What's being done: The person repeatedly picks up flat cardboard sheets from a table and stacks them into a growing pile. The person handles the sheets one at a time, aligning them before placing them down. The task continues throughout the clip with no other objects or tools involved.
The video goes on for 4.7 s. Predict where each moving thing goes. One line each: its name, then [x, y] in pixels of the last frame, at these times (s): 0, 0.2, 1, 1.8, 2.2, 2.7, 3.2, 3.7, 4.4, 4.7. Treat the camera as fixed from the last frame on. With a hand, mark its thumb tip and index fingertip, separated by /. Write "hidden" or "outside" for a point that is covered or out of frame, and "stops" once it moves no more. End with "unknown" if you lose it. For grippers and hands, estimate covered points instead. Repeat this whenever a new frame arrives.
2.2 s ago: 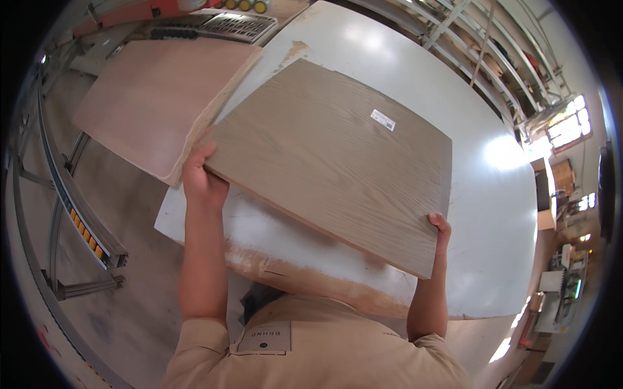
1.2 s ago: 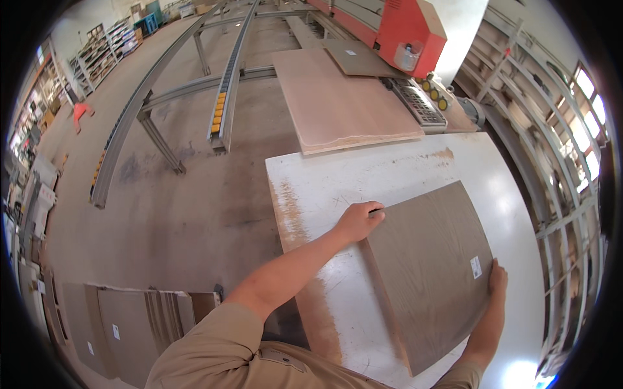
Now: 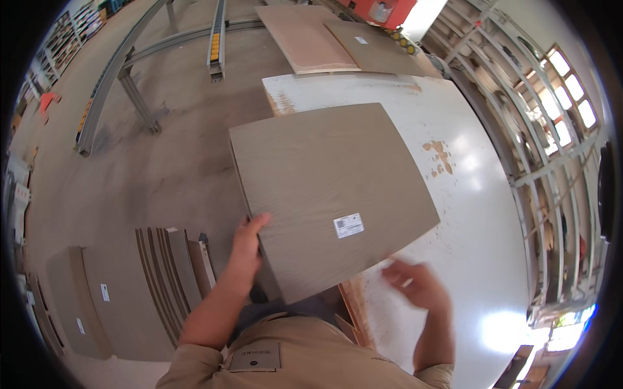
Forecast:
bunch of grey-brown labelled panels: [331, 194] [325, 187] [280, 204] [106, 311] [71, 306] [68, 306] [70, 306] [73, 307] [74, 309] [82, 326]
left hand: [263, 215]/[265, 211] [256, 198]/[260, 201] [210, 246]/[216, 233] [118, 385]/[111, 372] [88, 376]/[89, 370] [83, 368]/[84, 364] [89, 368]/[93, 361] [89, 368]/[93, 360] [91, 371]/[93, 359] outside
right hand: [391, 272]/[388, 259] [428, 189]/[424, 182] [389, 163]/[383, 156] [99, 184]/[103, 183] [50, 216]/[52, 221] [39, 236]/[43, 239] [52, 244]/[55, 239] [54, 239]/[59, 235] [49, 235]/[57, 241] [93, 235]/[94, 230]

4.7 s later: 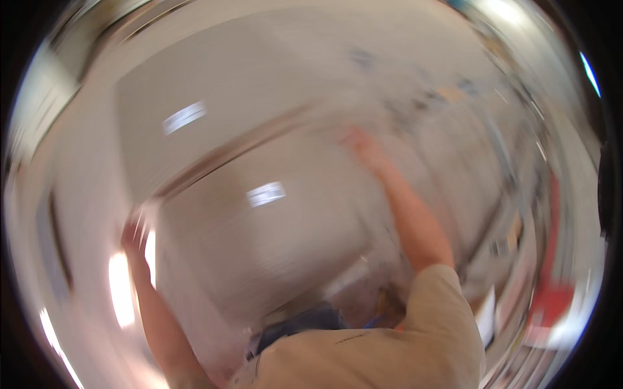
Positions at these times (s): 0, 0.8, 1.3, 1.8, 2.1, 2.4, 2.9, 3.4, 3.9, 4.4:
grey-brown labelled panel: hidden [499, 357] [499, 357] [491, 363] [481, 380] outside outside outside outside hidden
grey-brown labelled panel: hidden [534, 324] [534, 324] [534, 324] [534, 324] [534, 324] [534, 324] [489, 362] [477, 381] outside
left hand: [122, 223]/[133, 210] [415, 278]/[421, 269] [489, 349]/[495, 345] [486, 353]/[493, 351] [463, 369]/[467, 372] [461, 379]/[465, 383] outside [486, 355]/[491, 353] [502, 342]/[504, 336] [464, 382]/[462, 376]
right hand: [351, 147]/[351, 139] outside outside outside [458, 387]/outside outside outside [470, 375]/[460, 381] outside outside

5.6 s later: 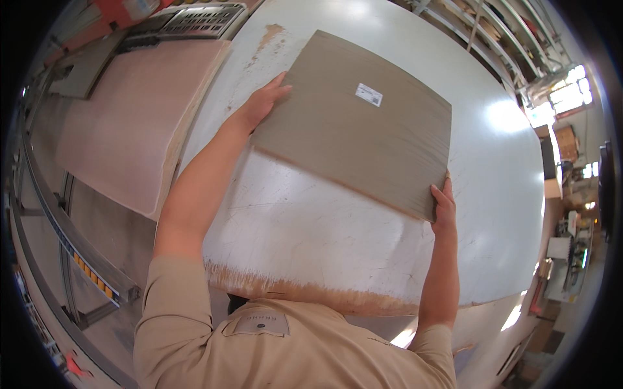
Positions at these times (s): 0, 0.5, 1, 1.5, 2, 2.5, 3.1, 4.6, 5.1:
grey-brown labelled panel: [360, 126] [348, 131] [344, 138] [342, 137] [361, 134] [361, 134] [361, 134] hidden hidden
grey-brown labelled panel: [88, 66] [88, 66] [88, 66] [88, 66] [88, 66] [170, 67] [266, 133] [342, 170] [354, 209]
left hand: [290, 87]/[289, 76] [278, 132]/[269, 109] [335, 238]/[347, 226] [343, 227]/[347, 220] [165, 148]/[171, 143] [110, 153]/[112, 144] [124, 135]/[139, 124] [262, 146]/[264, 129] [245, 286]/[233, 279]
right hand: [434, 186]/[443, 167] [448, 161]/[452, 146] [386, 70]/[389, 76] [385, 70]/[390, 80] [225, 81]/[240, 77] [216, 100]/[225, 92] [366, 196]/[361, 178] [407, 75]/[413, 85] [429, 132]/[430, 141]

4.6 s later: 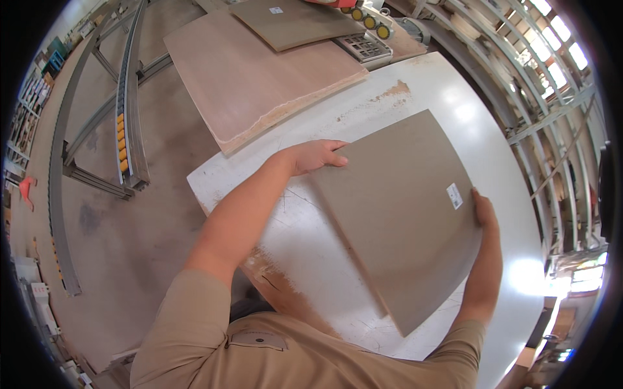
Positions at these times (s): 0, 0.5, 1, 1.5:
grey-brown labelled panel: [399, 219] [385, 250] [314, 309] [290, 344]
left hand: [347, 164]/[353, 154] [245, 258]/[240, 245] [287, 362]/[298, 333] [291, 331]/[269, 312]
right hand: [474, 188]/[474, 199] [465, 241]/[460, 251] [425, 307]/[420, 304] [473, 224]/[467, 215]

